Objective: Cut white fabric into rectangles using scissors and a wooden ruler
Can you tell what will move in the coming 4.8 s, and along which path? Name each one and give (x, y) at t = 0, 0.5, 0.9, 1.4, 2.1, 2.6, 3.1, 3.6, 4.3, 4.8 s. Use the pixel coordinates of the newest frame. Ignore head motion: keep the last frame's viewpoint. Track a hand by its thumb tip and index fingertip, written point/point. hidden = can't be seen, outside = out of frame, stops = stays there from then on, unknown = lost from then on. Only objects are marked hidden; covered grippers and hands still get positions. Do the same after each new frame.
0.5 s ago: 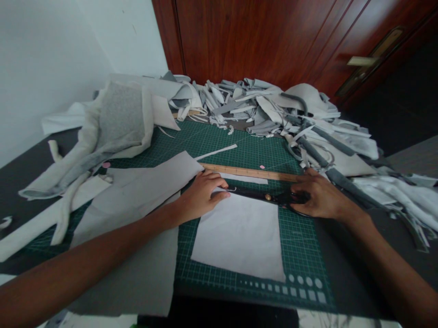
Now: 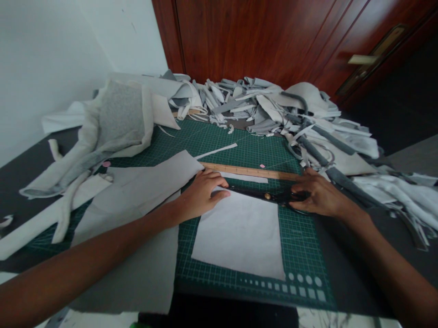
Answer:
black scissors: (270, 196) (276, 184) (278, 177) (283, 179) (281, 188) (279, 192) (277, 195) (272, 196) stops
white fabric rectangle: (240, 233) (240, 232) (237, 229) (237, 228) (239, 229) (239, 221) (240, 224) stops
left hand: (230, 192)/(226, 192) (231, 191)/(225, 193) (219, 187)/(222, 185) (213, 175)/(220, 179) (218, 195)/(210, 192) (227, 181)/(221, 181) (227, 182)/(224, 184) (230, 185)/(226, 185) stops
right hand: (287, 202)/(297, 201) (290, 192)/(301, 195) (293, 186)/(306, 192) (297, 190)/(309, 194) (297, 198)/(305, 198) (295, 200)/(304, 202) (295, 203)/(302, 204) (289, 203)/(297, 204) (287, 204)/(298, 205) (286, 205)/(296, 205)

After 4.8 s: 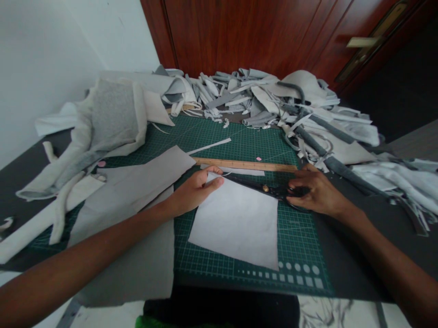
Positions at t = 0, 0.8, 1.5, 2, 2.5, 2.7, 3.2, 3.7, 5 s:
black scissors: (268, 189) (265, 188) (260, 189) (260, 188) (260, 188) (267, 180) (288, 159) (283, 164) (289, 159)
left hand: (224, 180)/(221, 181) (227, 182)/(228, 184) (228, 183)/(229, 188) (228, 183)/(216, 195) (229, 183)/(215, 193) (228, 183)/(229, 185) (225, 177)/(226, 186) (225, 173)/(224, 179) (227, 221)/(242, 200)
right hand: (282, 197)/(293, 196) (282, 196)/(291, 197) (276, 197)/(286, 197) (275, 196)/(286, 198) (273, 197)/(288, 199) (279, 188)/(293, 195) (288, 176)/(297, 186) (289, 177)/(295, 185) (301, 171)/(313, 177)

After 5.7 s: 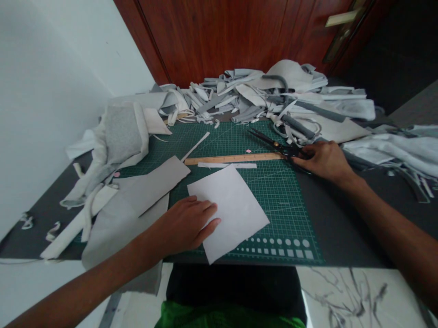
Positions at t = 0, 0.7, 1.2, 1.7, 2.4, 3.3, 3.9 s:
black scissors: (279, 147) (280, 147) (279, 145) (280, 143) (291, 142) (297, 146) (297, 146)
white fabric rectangle: (227, 210) (229, 211) (216, 216) (211, 217) (211, 217) (209, 221) (202, 223)
wooden ruler: (234, 159) (234, 159) (234, 159) (234, 159) (234, 159) (228, 155) (240, 145)
narrow white fabric strip: (227, 165) (227, 165) (227, 165) (230, 162) (225, 167) (207, 168) (207, 168)
left hand: (216, 220)/(217, 213) (239, 228)/(245, 199) (222, 229)/(214, 202) (217, 160)/(218, 155) (207, 160)/(208, 164) (249, 235)/(249, 222) (241, 206)/(229, 198)
right hand: (291, 158)/(304, 161) (291, 157)/(303, 161) (292, 156)/(305, 161) (294, 154)/(307, 159) (301, 152)/(317, 157) (269, 156)/(264, 147) (272, 160)/(269, 154)

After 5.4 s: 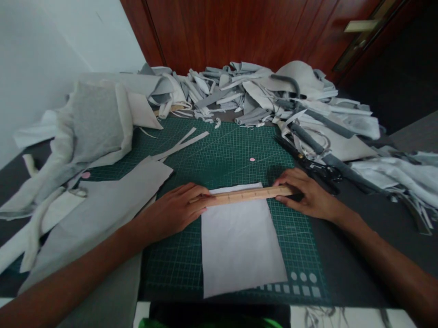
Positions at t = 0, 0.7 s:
left hand: (203, 206)/(215, 202) (187, 214)/(214, 205)

